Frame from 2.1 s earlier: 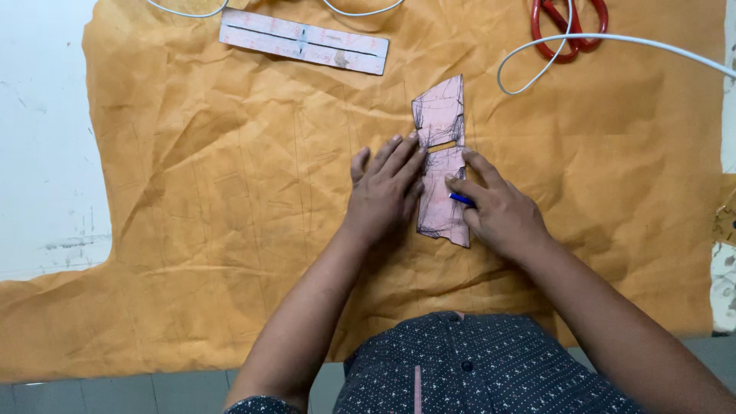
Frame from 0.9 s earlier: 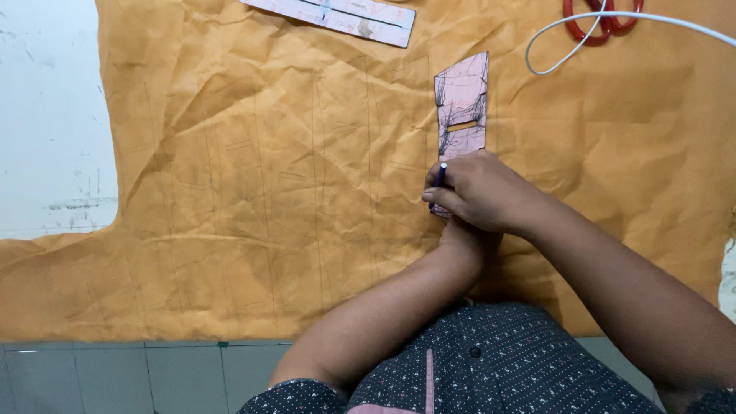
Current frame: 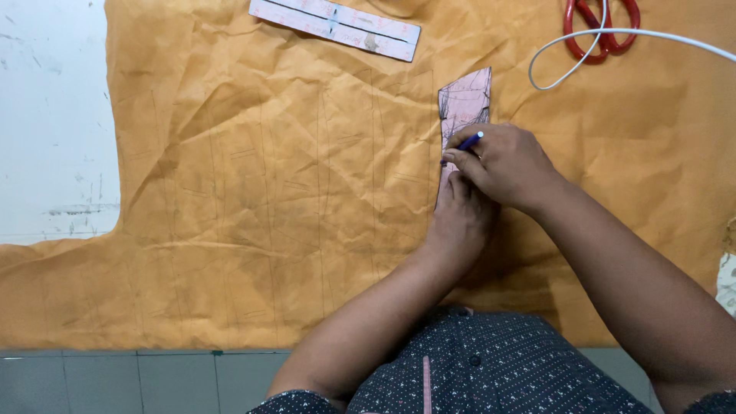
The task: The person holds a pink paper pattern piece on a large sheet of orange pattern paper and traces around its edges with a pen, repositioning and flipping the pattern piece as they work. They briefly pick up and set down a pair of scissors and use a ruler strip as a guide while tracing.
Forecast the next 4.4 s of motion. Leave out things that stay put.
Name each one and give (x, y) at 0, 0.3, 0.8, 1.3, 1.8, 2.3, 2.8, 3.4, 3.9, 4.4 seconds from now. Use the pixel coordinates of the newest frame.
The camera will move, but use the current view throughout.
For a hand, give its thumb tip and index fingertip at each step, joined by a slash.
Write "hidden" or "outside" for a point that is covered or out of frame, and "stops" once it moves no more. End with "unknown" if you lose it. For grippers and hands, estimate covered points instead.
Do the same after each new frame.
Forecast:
pink slotted paper pattern piece: (465, 132) (455, 134) (448, 134) (448, 127) (467, 143) stops
blue pen: (466, 145) (463, 94) (452, 78) (457, 56) (524, 47) (516, 100) (523, 173) (521, 254) (491, 247) (476, 250)
left hand: (487, 209)/(489, 178) (472, 206)/(473, 159) (475, 162)/(474, 127) (470, 165)/(476, 114) (470, 159)/(473, 117) (465, 172)/(472, 116) (463, 177)/(471, 115) (463, 185)/(472, 114) (465, 199)/(471, 119) (466, 200)/(474, 119)
right hand: (448, 156)/(454, 150) (445, 104)/(454, 100) (437, 95)/(451, 91) (438, 71)/(448, 67) (508, 51)/(517, 53) (501, 101)/(508, 99) (508, 175)/(510, 168) (506, 255)/(508, 244) (478, 250)/(480, 238) (458, 250)/(456, 238)

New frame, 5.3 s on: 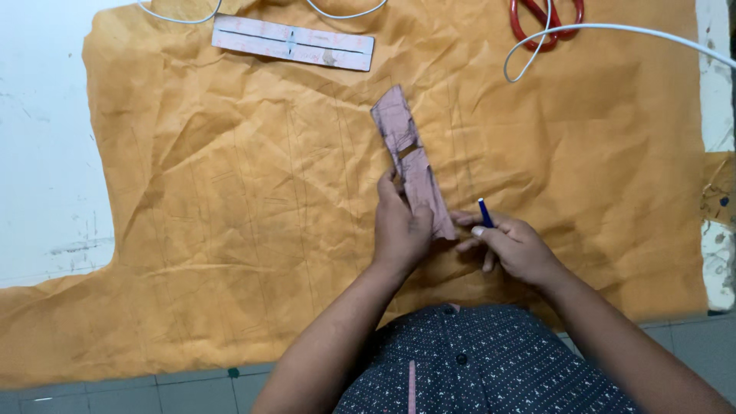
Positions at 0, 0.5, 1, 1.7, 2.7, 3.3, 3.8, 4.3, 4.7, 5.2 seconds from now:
pink slotted paper pattern piece: (414, 163) (493, 202) (494, 144) (495, 145) (491, 144) (492, 142) (490, 139) (488, 140) (488, 142) (488, 135)
blue pen: (486, 219) (539, 200) (541, 158) (541, 167) (537, 169) (535, 168) (525, 168) (504, 169) (479, 188) (489, 162)
left hand: (428, 200)/(398, 165) (448, 201)/(468, 166) (472, 185)/(472, 141) (471, 189)/(472, 141) (471, 186)/(469, 139) (471, 186)/(473, 148) (470, 189)/(473, 153) (508, 236)/(511, 208) (512, 245)/(523, 218) (512, 224)/(518, 191)
right hand: (482, 228)/(465, 219) (513, 215)/(507, 211) (511, 165)/(520, 157) (517, 178)/(519, 158) (515, 175)/(520, 160) (511, 176)/(520, 150) (510, 177)/(517, 153) (490, 182)/(492, 175) (468, 198)/(476, 193) (472, 172)/(481, 165)

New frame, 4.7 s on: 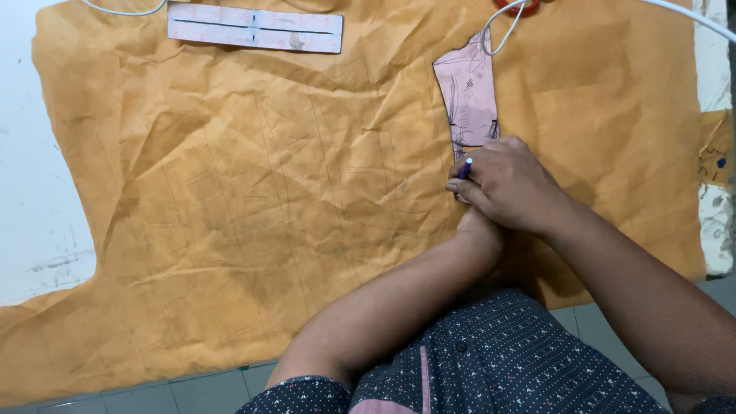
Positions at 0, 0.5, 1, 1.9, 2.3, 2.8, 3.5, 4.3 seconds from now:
pink slotted paper pattern piece: (473, 122) (471, 115) (466, 94) (459, 95) (456, 115) (471, 117) stops
blue pen: (463, 174) (471, 146) (477, 109) (462, 89) (453, 39) (503, 18) (537, 126) (534, 181)
left hand: (503, 226)/(513, 198) (501, 206)/(505, 172) (488, 174)/(473, 136) (490, 167)/(486, 140) (492, 158)/(480, 112) (480, 153)/(475, 106) (473, 153)/(475, 111) (469, 156)/(473, 111)
right hand: (452, 185)/(461, 178) (455, 157)/(463, 149) (457, 118)/(464, 115) (447, 98)/(456, 95) (434, 49)/(445, 50) (494, 24)/(496, 24) (518, 123)/(523, 121) (516, 180)/(520, 177)

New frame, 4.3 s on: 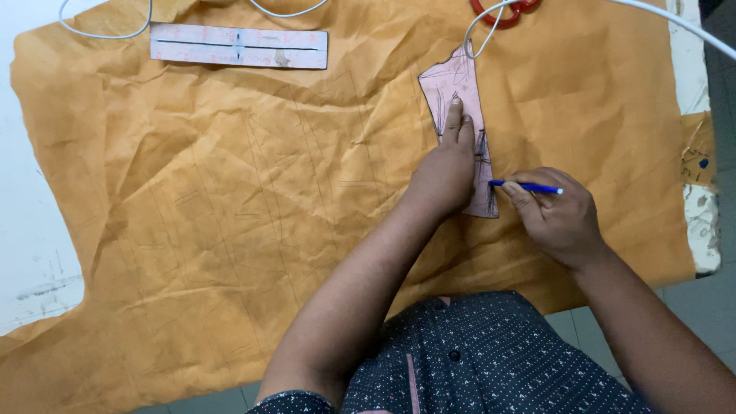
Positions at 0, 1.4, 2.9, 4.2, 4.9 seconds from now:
blue pen: (528, 186) (500, 231) (499, 168) (599, 233) (673, 215)
left hand: (460, 163)/(462, 117) (459, 192)/(460, 116) (459, 185)/(459, 116) (387, 304)/(356, 276) (398, 299)/(367, 276)
right hand: (509, 186)/(514, 182) (481, 229)/(486, 220) (478, 171)/(476, 161) (602, 239)/(604, 226) (665, 224)/(679, 208)

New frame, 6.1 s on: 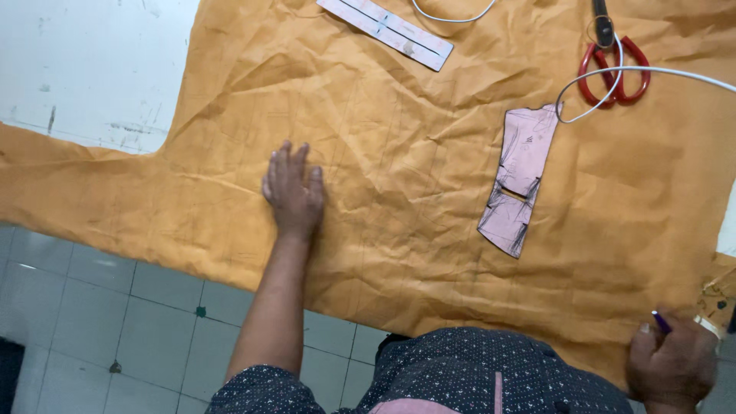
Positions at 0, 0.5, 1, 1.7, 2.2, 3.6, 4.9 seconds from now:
pink slotted paper pattern piece: (520, 176) (520, 176) (520, 176) (520, 176) (519, 178) (561, 263) (572, 185)
blue pen: (662, 323) (664, 326) (666, 330) (646, 360) (590, 303) (639, 320) (616, 238)
left hand: (316, 173)/(300, 149) (403, 195)/(396, 166) (426, 203)/(417, 172) (520, 250)/(507, 209) (515, 251)/(506, 209) (514, 271)/(522, 230) (537, 229)/(562, 191)
right hand: (647, 334)/(659, 328) (649, 330)/(664, 327) (650, 334)/(671, 321) (640, 371)/(662, 351) (569, 300)/(573, 276) (601, 316)/(590, 310) (590, 236)/(600, 228)

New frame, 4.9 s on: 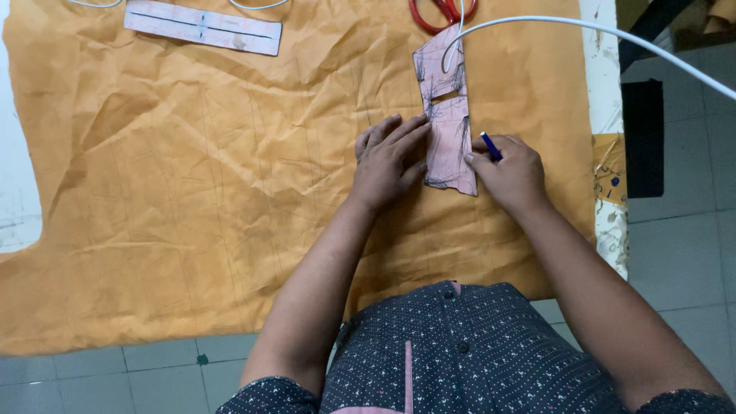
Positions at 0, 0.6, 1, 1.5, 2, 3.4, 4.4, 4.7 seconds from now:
blue pen: (492, 148) (494, 150) (496, 125) outside (511, 101) (491, 163) (488, 164) (491, 152)
red-handled scissors: (442, 12) (442, 12) (442, 12) outside outside stops
left hand: (421, 169)/(426, 124) (423, 169)/(426, 128) (424, 165)/(427, 128) (428, 163)/(427, 121) (428, 158)/(432, 122) (425, 162)/(427, 124) (429, 169)/(433, 130) (429, 148)/(436, 130)
right hand: (470, 156)/(478, 145) (473, 159)/(476, 139) (481, 133)/(481, 123) outside (487, 114)/(490, 101) (478, 177)/(475, 140) (476, 177)/(473, 139) (480, 163)/(480, 131)

